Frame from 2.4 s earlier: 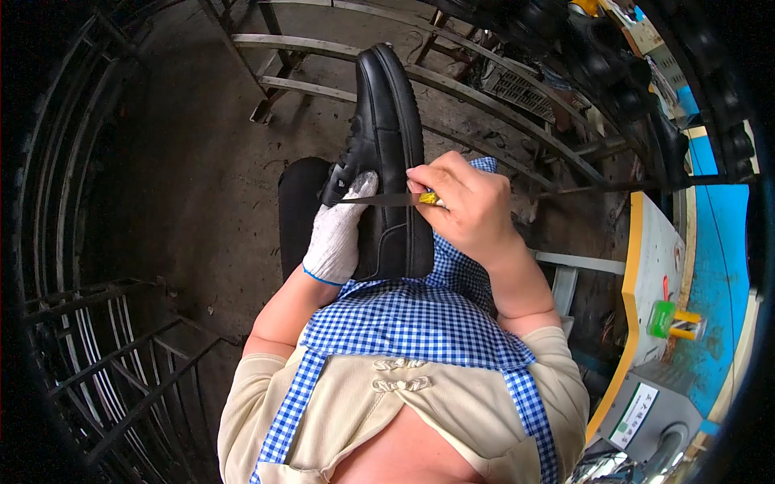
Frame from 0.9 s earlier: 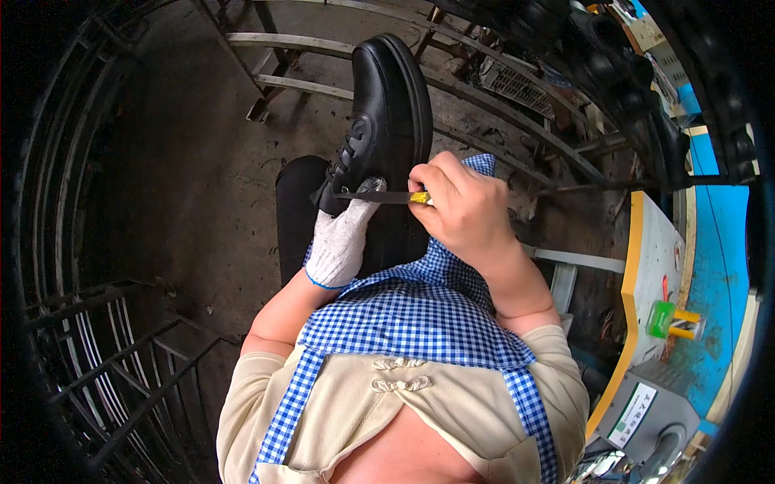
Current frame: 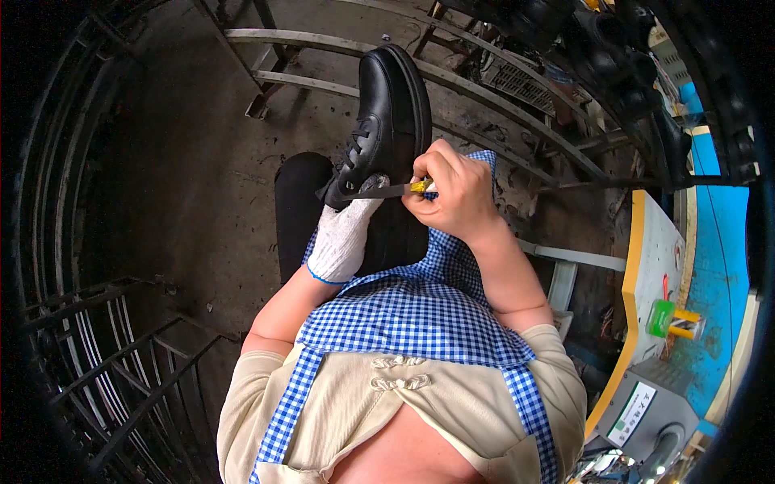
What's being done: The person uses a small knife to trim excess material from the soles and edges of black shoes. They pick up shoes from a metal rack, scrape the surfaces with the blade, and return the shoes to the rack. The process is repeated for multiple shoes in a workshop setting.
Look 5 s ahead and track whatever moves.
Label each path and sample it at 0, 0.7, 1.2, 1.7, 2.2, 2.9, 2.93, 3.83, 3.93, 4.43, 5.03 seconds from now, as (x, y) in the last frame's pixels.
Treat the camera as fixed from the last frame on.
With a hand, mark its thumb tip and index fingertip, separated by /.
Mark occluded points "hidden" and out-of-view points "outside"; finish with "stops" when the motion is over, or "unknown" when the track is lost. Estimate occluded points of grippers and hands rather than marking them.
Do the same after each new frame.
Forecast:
small knife with yellow handle: (406, 189) (410, 202) (417, 209) (418, 206) (412, 180) (385, 190) (386, 190) (401, 174) (401, 175) (385, 161) (391, 167)
black leather shoe: (387, 155) (398, 169) (404, 179) (389, 174) (363, 163) (367, 152) (368, 153) (348, 153) (348, 155) stops
left hand: (379, 187)/(377, 168) (384, 184)/(388, 168) (386, 185)/(393, 170) (363, 172)/(378, 162) (345, 161)/(368, 153) (363, 180)/(363, 168) (364, 182)/(363, 169) (328, 159)/(360, 150) (329, 158)/(362, 151) (340, 165)/(363, 156) (331, 167)/(355, 154)
right hand: (410, 188)/(424, 173) (416, 198)/(432, 184) (420, 207)/(439, 193) (422, 209)/(437, 195) (429, 203)/(419, 173) (406, 176)/(408, 170) (407, 176)/(411, 172) (421, 196)/(410, 172) (426, 196)/(410, 172) (404, 189)/(392, 158) (408, 195)/(399, 168)

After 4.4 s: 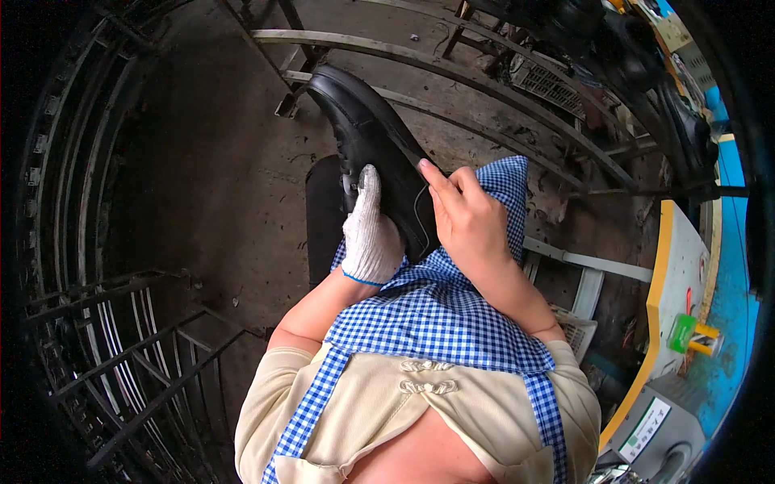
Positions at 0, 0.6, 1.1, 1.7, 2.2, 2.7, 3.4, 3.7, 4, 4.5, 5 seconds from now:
small knife with yellow handle: (418, 167) (424, 172) (421, 158) (453, 188) (456, 189) hidden hidden hidden outside hidden hidden
black leather shoe: (378, 160) (376, 164) (388, 170) (397, 169) (394, 166) (397, 170) (463, 89) outside hidden hidden hidden
left hand: (372, 170)/(395, 161) (363, 171)/(387, 158) (376, 176)/(403, 163) (358, 173)/(413, 166) (363, 175)/(403, 166) (370, 173)/(406, 161) (435, 241)/(443, 185) (396, 215)/(405, 186) (387, 219)/(393, 189) (363, 213)/(371, 190) (366, 220)/(374, 199)
right hand: (436, 195)/(425, 164) (440, 202)/(431, 174) (432, 186)/(430, 156) (461, 206)/(458, 178) (467, 228)/(445, 192) (464, 202)/(450, 170) (454, 205)/(452, 171) (556, 97)/(519, 56) unknown

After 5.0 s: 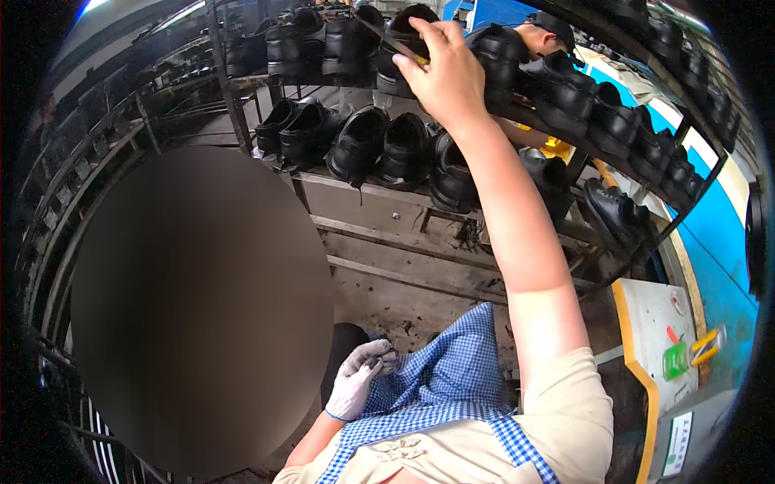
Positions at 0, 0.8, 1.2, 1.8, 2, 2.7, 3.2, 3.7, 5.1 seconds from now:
small knife with yellow handle: (402, 50) (415, 384) (451, 322) (461, 347) (470, 342) (509, 314) (547, 283) (442, 79) (448, 311)
black leather shoe: (406, 51) (360, 322) (395, 341) (358, 328) (360, 334) (398, 312) (472, 155) (428, 46) (450, 61)
black leather shoe: (351, 46) (351, 46) (351, 46) (351, 46) (351, 46) (351, 46) (351, 46) (351, 46) (383, 86)
left hand: (378, 361)/(382, 346) (316, 283)/(320, 271) (390, 320)/(378, 284) (284, 291)/(308, 277) (277, 295)/(305, 275) (311, 301)/(323, 294) (334, 308)/(351, 303) (323, 319)/(334, 314) (385, 130)/(388, 85)
right hand: (397, 60)/(413, 25) (420, 386)/(407, 375) (441, 327)/(437, 316) (436, 365)/(438, 328) (421, 383)/(432, 341) (455, 334)/(448, 311) (489, 249)/(539, 195) (417, 75)/(467, 59) (441, 314)/(428, 314)

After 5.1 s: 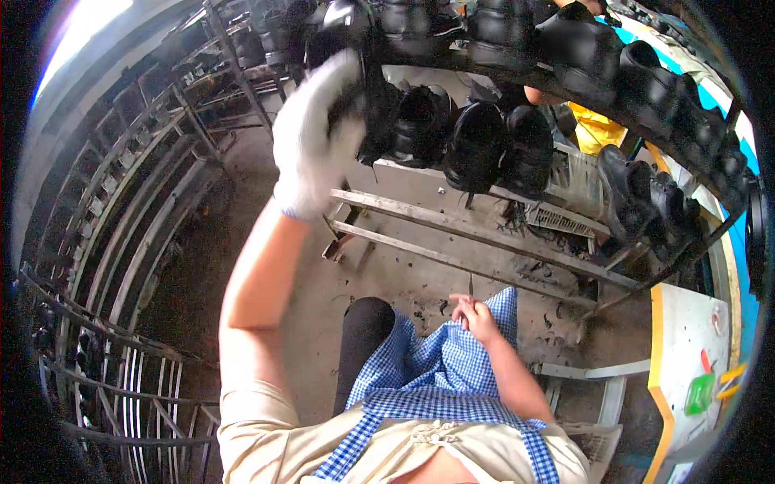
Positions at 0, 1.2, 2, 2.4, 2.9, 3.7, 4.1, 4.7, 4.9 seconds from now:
small knife with yellow handle: (470, 298) (428, 350) (394, 357) (405, 354) (400, 358) (427, 336) (415, 357) (410, 362) (398, 357)
black leather shoe: (351, 67) (372, 344) (382, 341) (385, 342) (388, 344) (393, 348) (392, 348) (372, 358) (364, 360)
left hand: (356, 112)/(350, 65) (301, 289)/(326, 275) (333, 283)/(348, 271) (329, 282)/(350, 270) (344, 284)/(356, 274) (336, 286)/(358, 276) (335, 287)/(358, 278) (297, 311)/(318, 297) (289, 317)/(307, 304)
right hand: (461, 300)/(449, 299) (413, 365)/(413, 342) (407, 349)/(407, 344) (415, 349)/(408, 339) (413, 353)/(412, 342) (426, 344)/(430, 337) (412, 357)/(407, 343) (433, 377)/(416, 361) (422, 376)/(403, 356)

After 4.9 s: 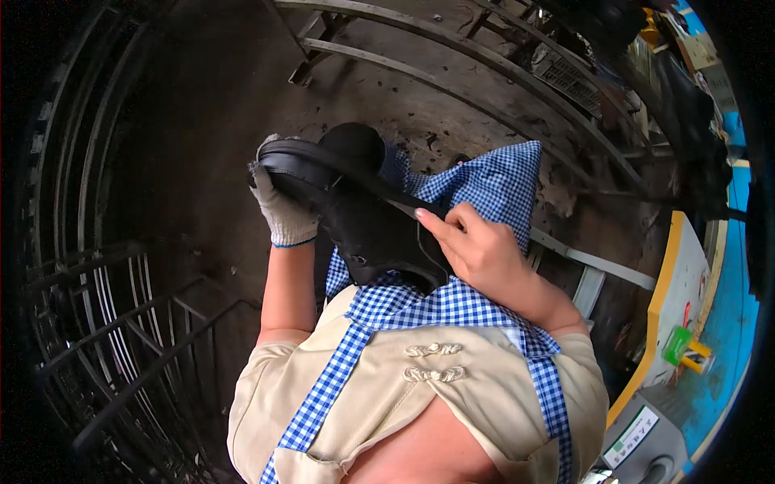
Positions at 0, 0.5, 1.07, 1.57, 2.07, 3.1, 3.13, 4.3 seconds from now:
small knife with yellow handle: (413, 213) (450, 190) (474, 157) (503, 170) (531, 163) (477, 159) (479, 159) hidden
black leather shoe: (361, 214) (359, 205) (427, 182) (393, 116) (436, 113) (460, 132) (458, 131) (416, 67)
left hand: (248, 164)/(274, 139) (259, 160)/(282, 126) (442, 176)/(425, 76) (289, 62)/(302, 54) (316, 82)/(331, 77) (444, 166)/(447, 138) (443, 165)/(446, 137) (422, 217)/(423, 189)
right hand: (444, 241)/(423, 213) (450, 197)/(440, 171) (498, 178)/(486, 151) (468, 222)/(496, 134) (524, 158)/(505, 143) (480, 149)/(485, 139) (480, 147)/(486, 138) (465, 157)/(444, 135)

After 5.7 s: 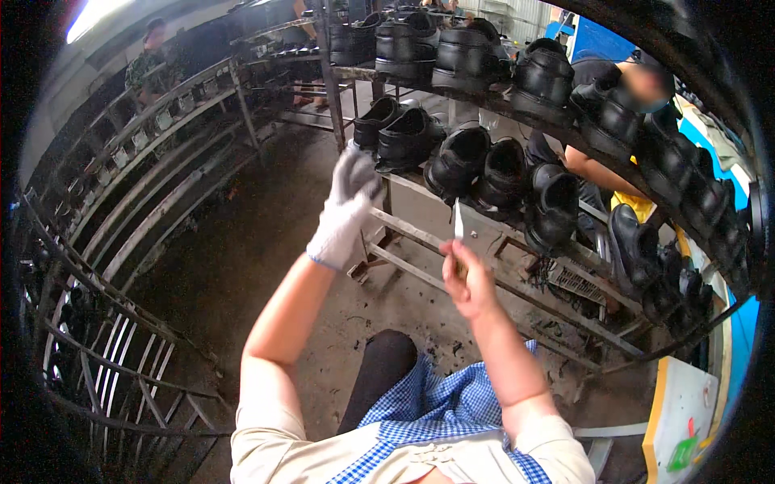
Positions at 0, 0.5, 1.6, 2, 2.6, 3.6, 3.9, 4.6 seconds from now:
small knife with yellow handle: (459, 240) (466, 314) (474, 331) (464, 343) (448, 346) (472, 353) (472, 347) (475, 398)
black leather shoe: (406, 48) (391, 39) (438, 354) (427, 363) (427, 373) (428, 376) (426, 376) (419, 349)
left hand: (373, 184)/(359, 149) (399, 61)/(375, 54) (422, 342)/(410, 291) (421, 343)/(420, 302) (435, 365)/(430, 320) (441, 367)/(435, 324) (436, 367)/(431, 323) (354, 285)/(372, 279)
right hand: (459, 243)/(442, 248) (468, 301)/(457, 313) (446, 358)/(453, 326) (439, 372)/(446, 344) (473, 360)/(458, 345) (498, 364)/(482, 350) (490, 360)/(482, 345) (458, 402)/(477, 359)

